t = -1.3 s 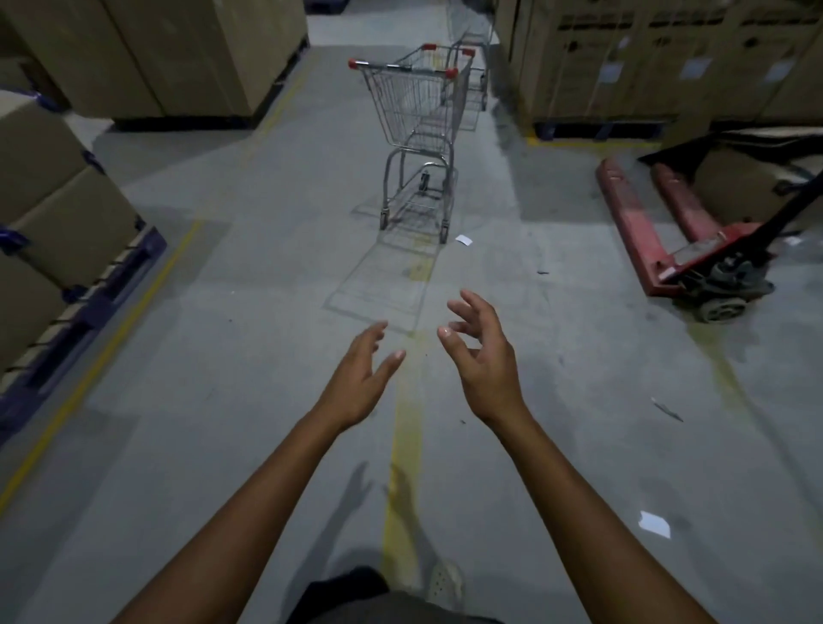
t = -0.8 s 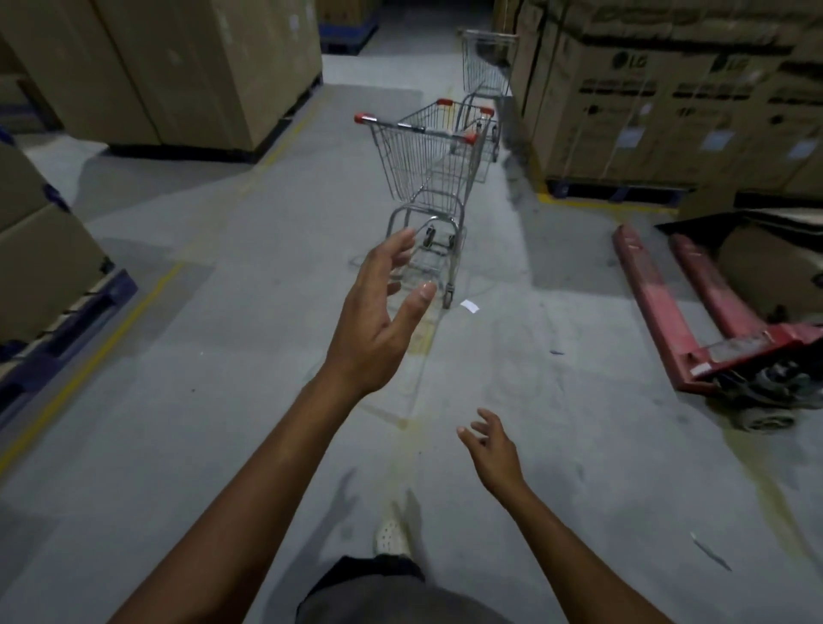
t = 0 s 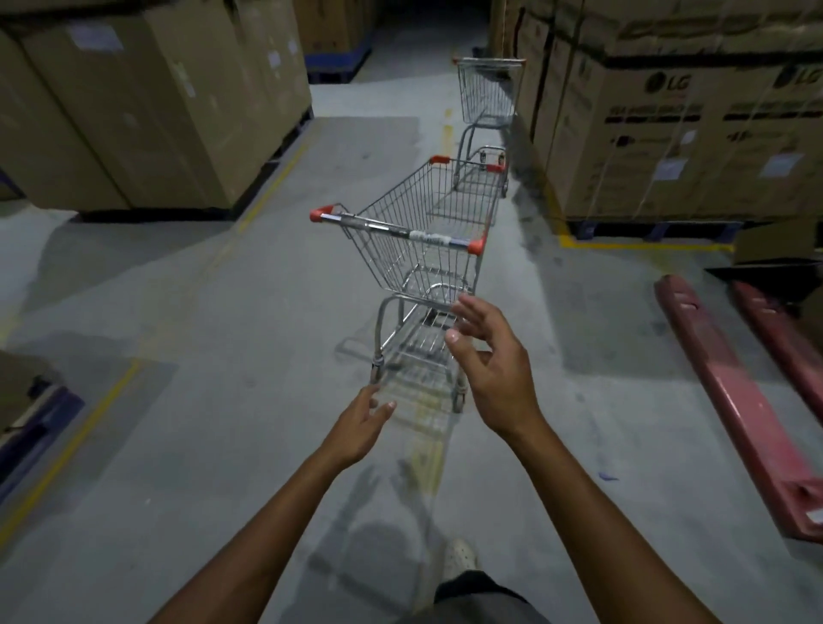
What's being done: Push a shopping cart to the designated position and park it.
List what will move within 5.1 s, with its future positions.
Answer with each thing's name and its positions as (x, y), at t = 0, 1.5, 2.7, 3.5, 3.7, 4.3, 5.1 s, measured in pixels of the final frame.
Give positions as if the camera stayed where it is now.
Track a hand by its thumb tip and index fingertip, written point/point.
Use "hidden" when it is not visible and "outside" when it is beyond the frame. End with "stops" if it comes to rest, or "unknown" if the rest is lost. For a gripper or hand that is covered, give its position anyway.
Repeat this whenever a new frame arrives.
wire shopping cart with red corners: (424, 264) (434, 242) (454, 259) (485, 287) (496, 304) (541, 375) (630, 506)
left hand: (392, 400)/(382, 386) (360, 239)/(345, 235) (345, 233)/(333, 233) (353, 250)/(349, 248) (359, 260)/(358, 258) (388, 303)/(393, 296) (459, 381)/(468, 363)
right hand: (451, 333)/(460, 297) (397, 233)/(424, 257) (364, 255)/(401, 285) (367, 281)/(397, 316) (368, 292)/(400, 334) (382, 341)/(407, 402) (441, 423)/(444, 500)

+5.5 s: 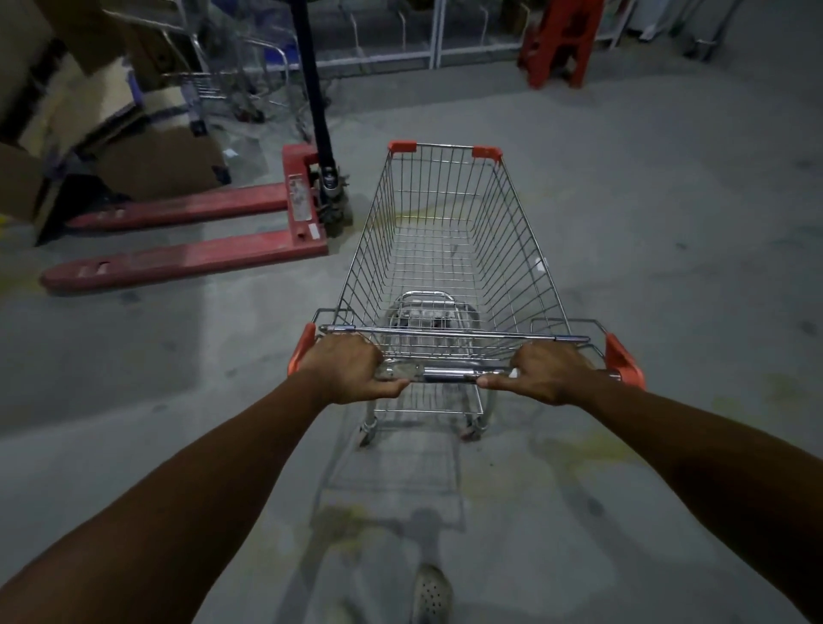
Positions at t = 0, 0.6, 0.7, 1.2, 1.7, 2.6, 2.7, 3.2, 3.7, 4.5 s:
wire shopping cart with red corners: (440, 277) (475, 240) (490, 235) (584, 203) (671, 185) outside outside outside outside outside
left hand: (411, 375)/(357, 380) (428, 324)/(386, 315) (438, 315)/(397, 306) (522, 267)/(492, 254) (601, 231)/(579, 224) (763, 205)/(739, 201) (785, 208)/(763, 199) outside outside outside
right hand: (480, 381)/(531, 384) (489, 344)/(541, 367) (498, 338)/(549, 363) (578, 289)/(622, 322) (651, 255)/(687, 298) (807, 231)/outside outside outside outside outside

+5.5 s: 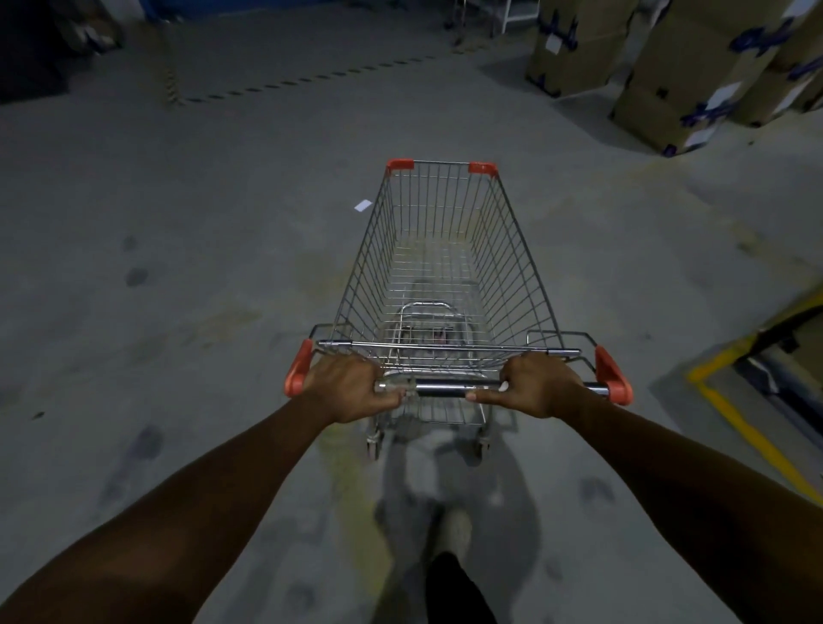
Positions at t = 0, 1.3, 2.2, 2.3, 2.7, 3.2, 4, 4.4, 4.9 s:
wire shopping cart with red corners: (437, 291) (442, 36) outside outside outside outside outside outside outside
left hand: (402, 393)/(368, 391) (422, 101)/(404, 114) (447, 27)/(434, 38) (449, 19)/(436, 32) outside/(431, 13) outside outside outside outside
right hand: (472, 397)/(517, 396) (455, 94)/(478, 113) (472, 25)/(489, 41) (473, 19)/(490, 35) outside/(481, 12) outside outside outside outside

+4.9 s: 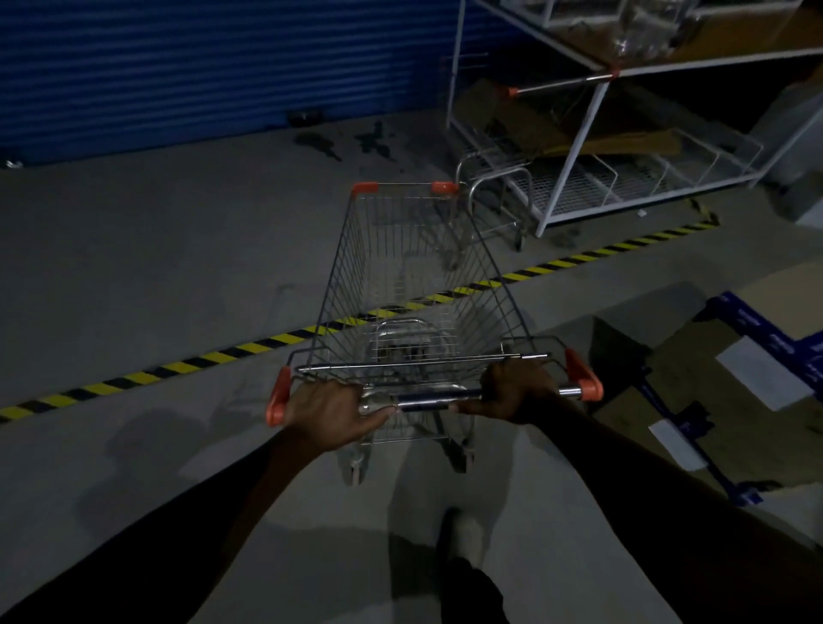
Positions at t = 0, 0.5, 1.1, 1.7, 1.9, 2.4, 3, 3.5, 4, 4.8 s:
wire shopping cart with red corners: (411, 306) (424, 163) (408, 97) (405, 55) (407, 46) (412, 38) (407, 46) (396, 48) hidden hidden
left hand: (397, 406)/(359, 395) (413, 242)/(384, 256) (405, 158)/(378, 176) (404, 114)/(380, 131) (407, 99)/(383, 122) (407, 98)/(385, 114) (400, 96)/(389, 102) (290, 103)/(278, 121) (212, 275)/(199, 303) outside
right hand: (453, 406)/(500, 398) (459, 238)/(479, 251) (436, 161)/(462, 165) (431, 105)/(450, 126) (432, 97)/(449, 115) (433, 91)/(450, 104) (427, 89)/(434, 104) (328, 97)/(319, 112) (245, 220)/(229, 244) outside

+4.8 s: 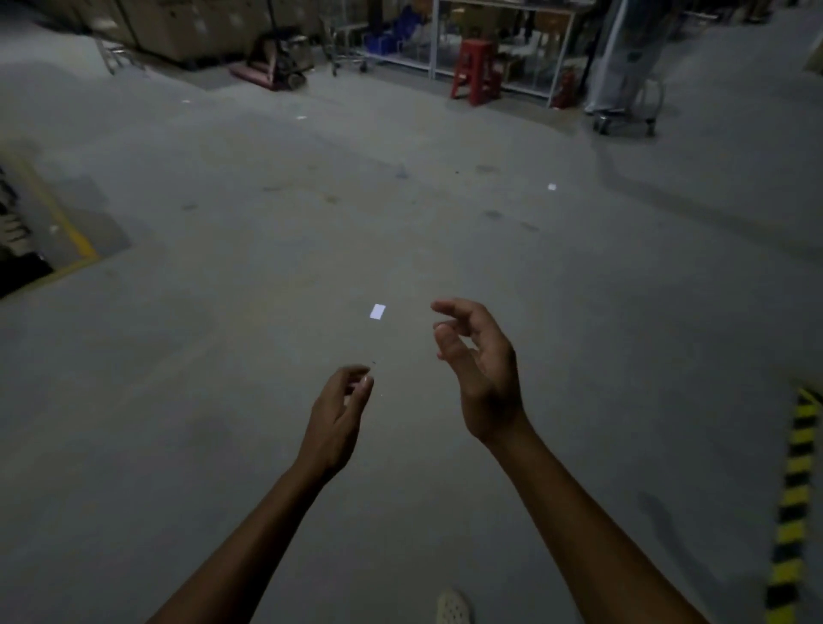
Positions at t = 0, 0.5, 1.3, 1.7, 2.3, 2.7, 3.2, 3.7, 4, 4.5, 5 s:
left hand: (366, 376)/(372, 369) (234, 148)/(244, 143) (239, 144)/(241, 156) (217, 29)/(218, 36) (184, 25)/(185, 33) (185, 50)/(185, 58) outside outside (150, 11)/(150, 14) outside/(151, 3) outside
right hand: (441, 325)/(435, 302) (351, 274)/(360, 278) (244, 58)/(244, 55) (262, 73)/(266, 80) (211, 47)/(213, 44) outside (191, 23)/(194, 24) (173, 22)/(176, 22) outside outside (161, 15)/(165, 17)

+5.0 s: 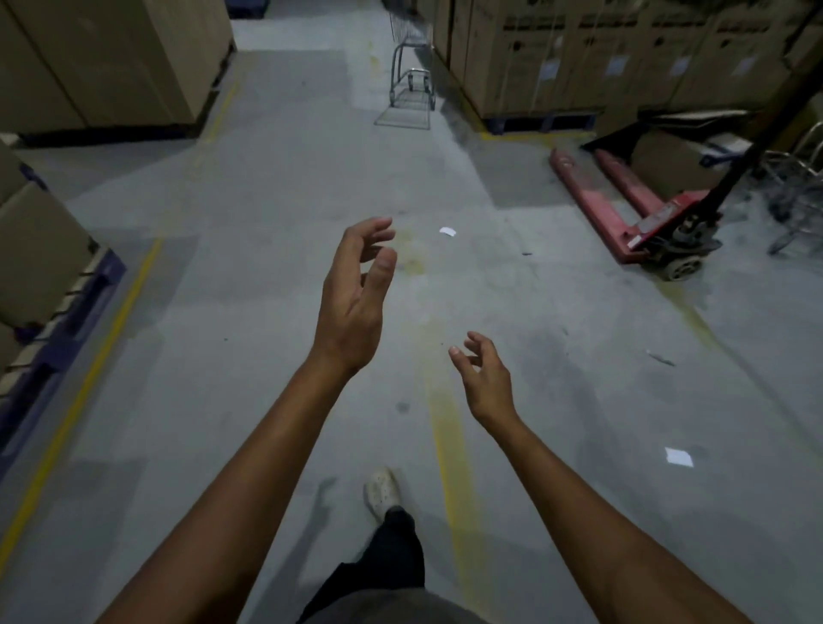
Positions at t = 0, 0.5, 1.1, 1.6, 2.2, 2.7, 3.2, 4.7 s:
wire shopping cart missing one red corner: (411, 45) (411, 45) (411, 45) (411, 45) (411, 45) (411, 45) (411, 45) (415, 27)
left hand: (381, 245)/(386, 221) (381, 155)/(378, 158) (400, 36)/(397, 43) outside/(380, 1) (396, 33)/(391, 42) outside outside outside
right hand: (451, 347)/(466, 332) (410, 68)/(420, 55) (421, 63)/(426, 65) (411, 80)/(416, 83) outside outside outside outside

